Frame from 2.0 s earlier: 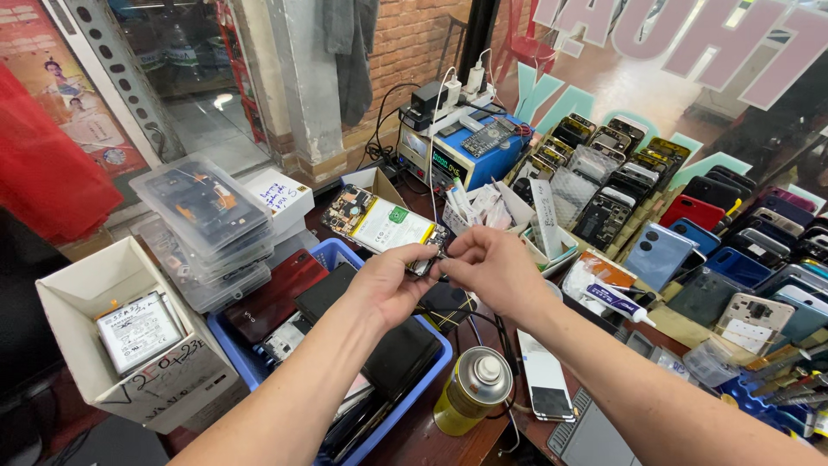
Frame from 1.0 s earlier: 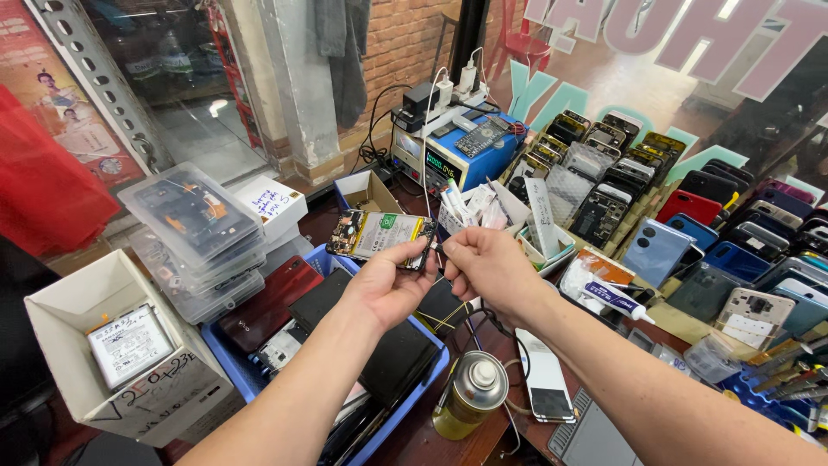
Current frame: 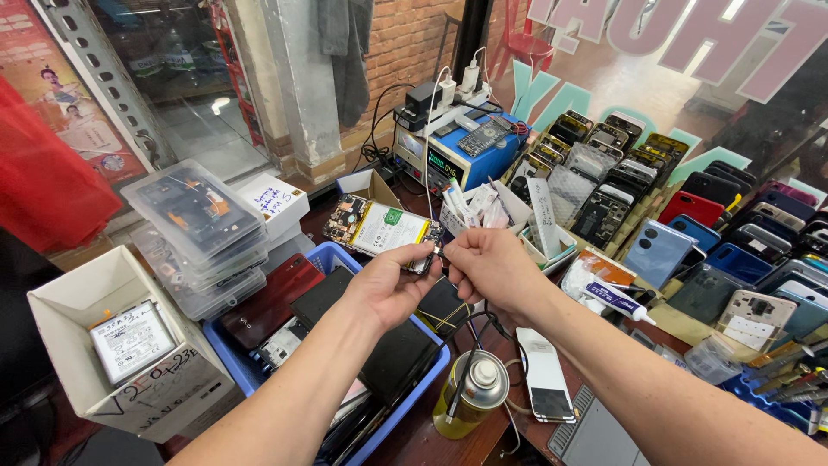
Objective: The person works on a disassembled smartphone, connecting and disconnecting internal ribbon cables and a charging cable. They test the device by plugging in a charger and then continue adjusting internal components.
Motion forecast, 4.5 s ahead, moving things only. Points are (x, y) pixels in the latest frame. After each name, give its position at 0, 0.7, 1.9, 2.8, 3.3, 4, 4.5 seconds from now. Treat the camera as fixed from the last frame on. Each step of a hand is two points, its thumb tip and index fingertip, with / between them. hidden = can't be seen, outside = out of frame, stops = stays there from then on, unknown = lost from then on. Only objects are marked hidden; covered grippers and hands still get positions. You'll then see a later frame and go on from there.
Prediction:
opened smartphone with exposed battery: (383, 232) (387, 235) (372, 239) (360, 241) (363, 240) stops
left hand: (428, 247)/(426, 243) (431, 251)/(427, 249) (418, 255)/(414, 250) (406, 255)/(401, 248) (408, 254)/(404, 249) (411, 254)/(407, 248) (415, 252)/(410, 246)
right hand: (446, 250)/(450, 268) (446, 251)/(452, 271) (434, 274)/(443, 252) (421, 275)/(428, 252) (424, 270)/(429, 258) (429, 270)/(429, 257) (435, 266)/(430, 250)

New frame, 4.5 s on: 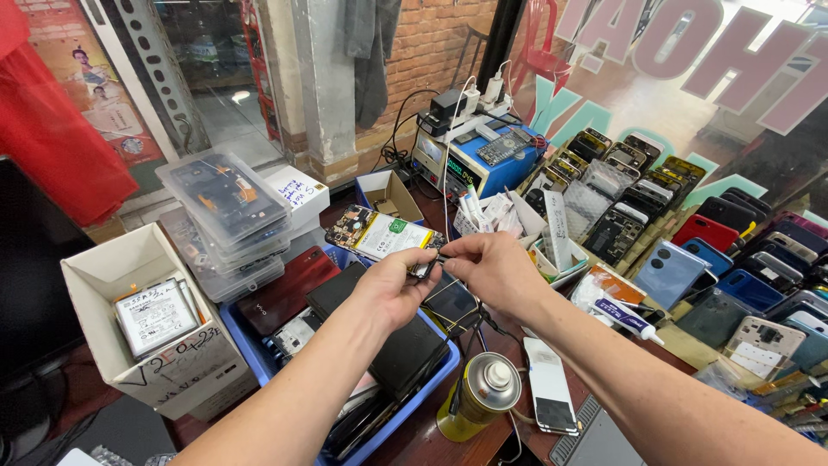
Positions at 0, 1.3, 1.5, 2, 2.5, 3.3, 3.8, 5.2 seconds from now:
opened smartphone with exposed battery: (386, 237) (733, 309) (777, 321) outside outside hidden hidden hidden
left hand: (430, 253)/(425, 247) (747, 308)/(754, 316) (776, 315)/(786, 317) outside outside unknown
right hand: (449, 267)/(445, 252) (792, 338)/(764, 319) outside/(816, 355) outside outside unknown

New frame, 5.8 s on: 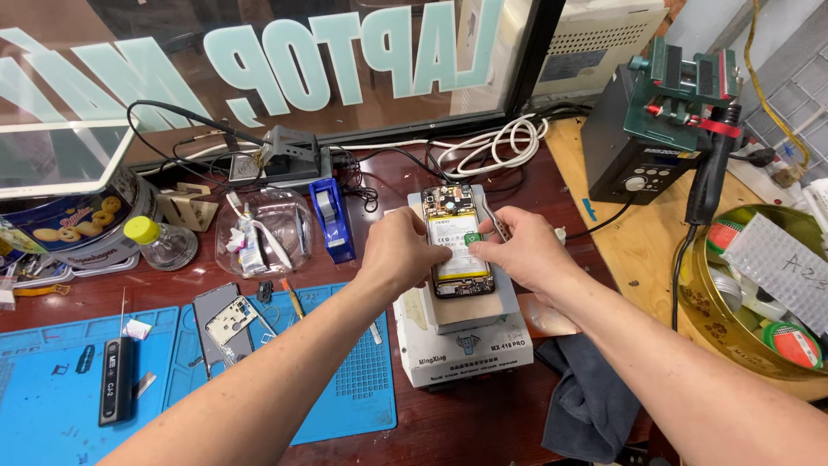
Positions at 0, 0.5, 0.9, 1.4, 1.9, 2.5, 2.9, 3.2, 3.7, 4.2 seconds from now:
metal tweezers: (495, 223) (492, 245) (497, 249) (485, 259) (503, 287) (515, 285) stops
left hand: (446, 257)/(421, 238) (458, 287)/(453, 283) (463, 289)/(453, 286) (452, 275)/(437, 270) (458, 276)/(441, 270) (470, 279)/(448, 270) (464, 275)/(448, 267) (462, 276)/(447, 268) (465, 281)/(446, 270) (463, 284)/(445, 268)
right hand: (473, 252)/(481, 236) (483, 282)/(479, 220) (484, 279)/(484, 222) (489, 265)/(482, 248) (501, 288)/(487, 270) (513, 284)/(501, 268) (514, 284)/(501, 268) (510, 286)/(498, 268) (507, 284)/(499, 267) (509, 285)/(500, 273)

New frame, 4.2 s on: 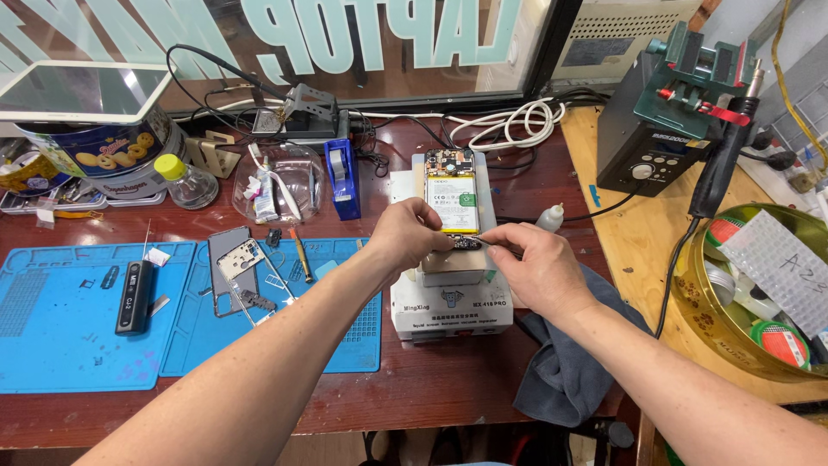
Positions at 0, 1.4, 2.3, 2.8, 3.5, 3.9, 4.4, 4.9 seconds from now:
metal tweezers: (492, 242) (501, 220) (496, 218) (494, 215) (494, 216) (496, 218) (488, 219) (467, 170)
left hand: (451, 247)/(436, 231) (438, 240)/(416, 238) (438, 244)/(415, 241) (437, 242)/(414, 241) (449, 245)/(421, 243) (449, 247)/(421, 244) (443, 249)/(424, 249) (401, 245)/(379, 254)
right hand: (492, 250)/(486, 239) (476, 236)/(481, 234) (464, 241)/(478, 237) (470, 236)/(478, 232) (458, 244)/(481, 235) (464, 245)/(483, 237) (457, 248)/(477, 238) (453, 184)/(453, 180)

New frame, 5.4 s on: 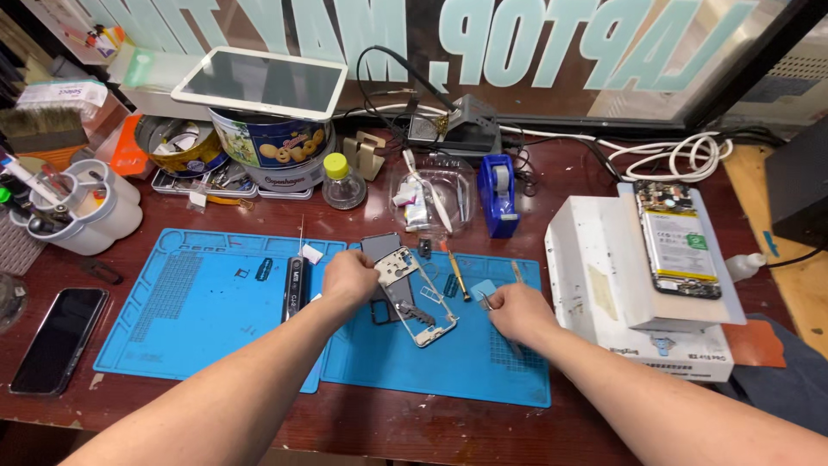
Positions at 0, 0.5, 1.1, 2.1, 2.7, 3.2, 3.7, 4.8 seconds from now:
small black plastic speaker cover: (415, 313) (424, 310) (676, 266) (701, 282) (693, 277) (696, 278) (712, 280) (636, 230)
left hand: (373, 269)/(371, 267) (409, 310)/(418, 304) (619, 253)/(613, 246) (625, 262)/(615, 261) (614, 258)/(609, 258) (616, 260)/(611, 260) (626, 276)/(613, 264) (557, 237)/(552, 233)
right hand: (492, 311)/(493, 308) (487, 296)/(489, 290) (648, 255)/(636, 250) (651, 263)/(661, 266) (654, 264)/(654, 261) (654, 266)/(655, 263) (661, 261)/(660, 258) (667, 278)/(672, 273)

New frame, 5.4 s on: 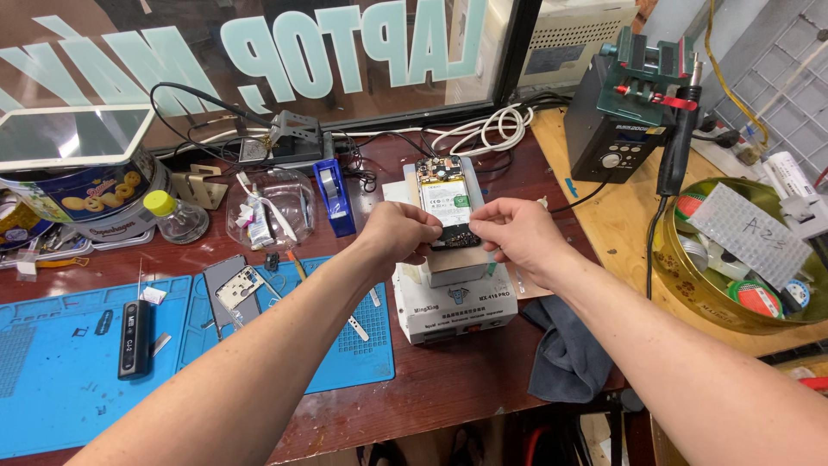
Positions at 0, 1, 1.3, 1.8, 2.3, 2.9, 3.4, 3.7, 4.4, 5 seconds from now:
left hand: (440, 231)/(440, 234) (435, 240)/(431, 241) (434, 242)/(429, 244) (434, 245)/(429, 245) (434, 243)/(427, 243) (442, 245)/(420, 247) (433, 242)/(424, 247) (443, 242)/(428, 249) (446, 239)/(425, 245) (444, 248)/(422, 253)
right hand: (472, 223)/(472, 223) (467, 240)/(477, 236) (466, 238)/(477, 234) (466, 240)/(479, 234) (464, 240)/(475, 238) (473, 240)/(480, 240) (471, 238)/(479, 238) (477, 232)/(476, 235) (469, 236)/(474, 235) (451, 206)/(450, 189)

